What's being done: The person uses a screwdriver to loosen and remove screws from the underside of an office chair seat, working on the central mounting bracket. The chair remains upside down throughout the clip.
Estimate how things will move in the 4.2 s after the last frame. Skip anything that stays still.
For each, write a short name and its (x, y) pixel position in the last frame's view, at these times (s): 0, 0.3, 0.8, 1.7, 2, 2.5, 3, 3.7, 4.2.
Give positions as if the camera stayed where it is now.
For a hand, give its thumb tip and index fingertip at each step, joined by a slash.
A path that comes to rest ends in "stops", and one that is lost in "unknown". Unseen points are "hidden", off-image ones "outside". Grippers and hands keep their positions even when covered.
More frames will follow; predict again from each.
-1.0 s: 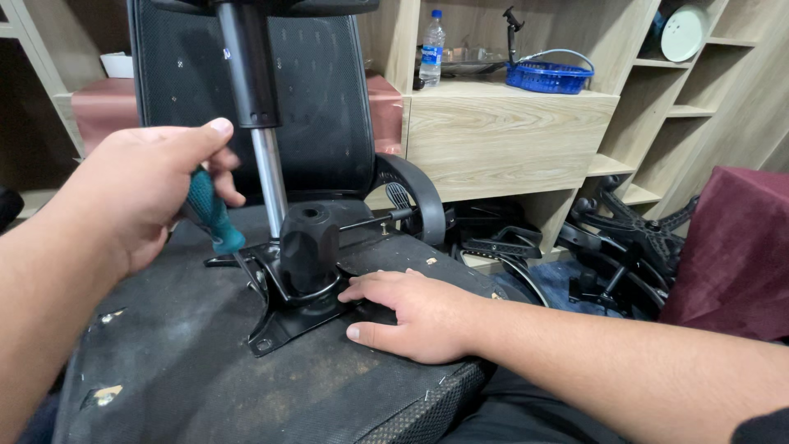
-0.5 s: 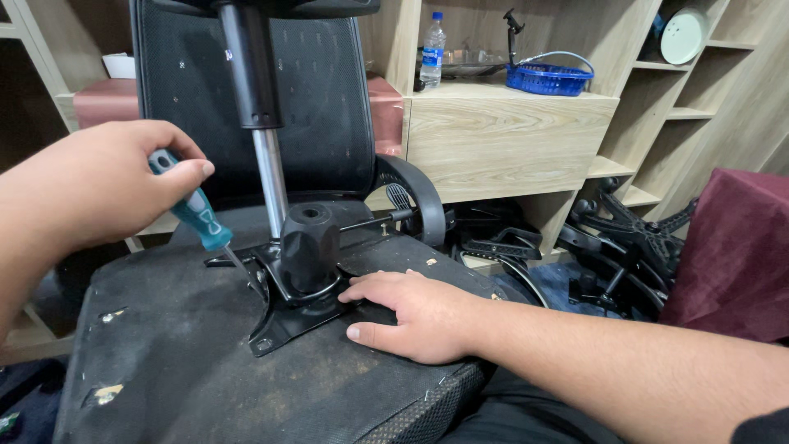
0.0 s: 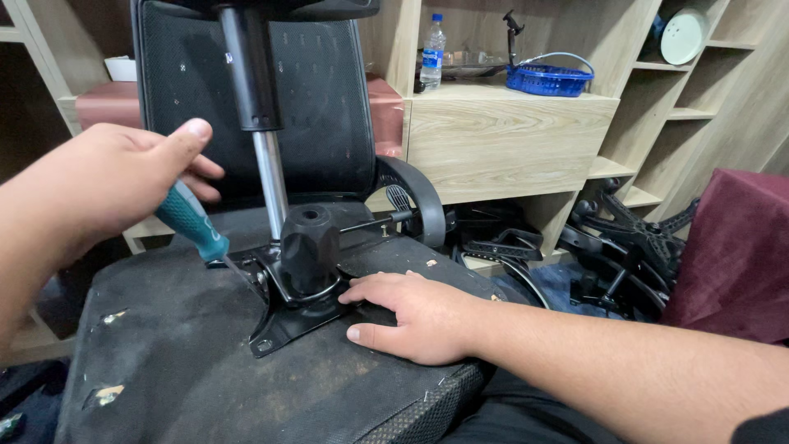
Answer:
teal-handled screwdriver: (203, 236) (199, 233) (195, 240) (221, 221) (219, 234) (218, 226) (191, 236) (173, 251) (175, 253)
left hand: (198, 140)/(200, 185) (185, 175)/(153, 194) (191, 174)/(127, 200) (202, 189)/(213, 165) (217, 174)/(186, 178) (211, 170)/(218, 174) (171, 190)/(160, 206) (156, 207)/(145, 228) (156, 200)/(121, 229)

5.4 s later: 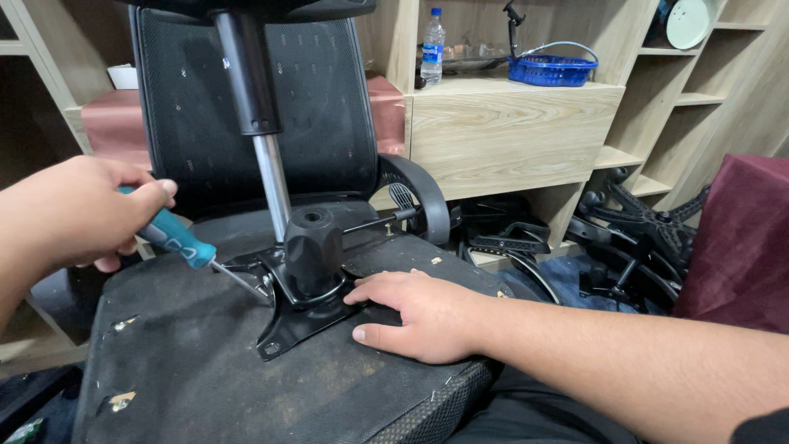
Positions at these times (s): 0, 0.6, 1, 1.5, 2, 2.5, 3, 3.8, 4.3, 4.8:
teal-handled screwdriver: (189, 245) (194, 251) (205, 237) (200, 238) (197, 241) (190, 249) (196, 242) (193, 244) (190, 250) (180, 256)
left hand: (162, 194)/(157, 218) (176, 198)/(164, 219) (193, 196)/(190, 193) (179, 205)/(184, 190) (184, 201)/(181, 205) (176, 202)/(177, 207) (185, 189)/(161, 184) (165, 204)/(164, 205) (171, 202)/(145, 215) (150, 214)/(121, 233)

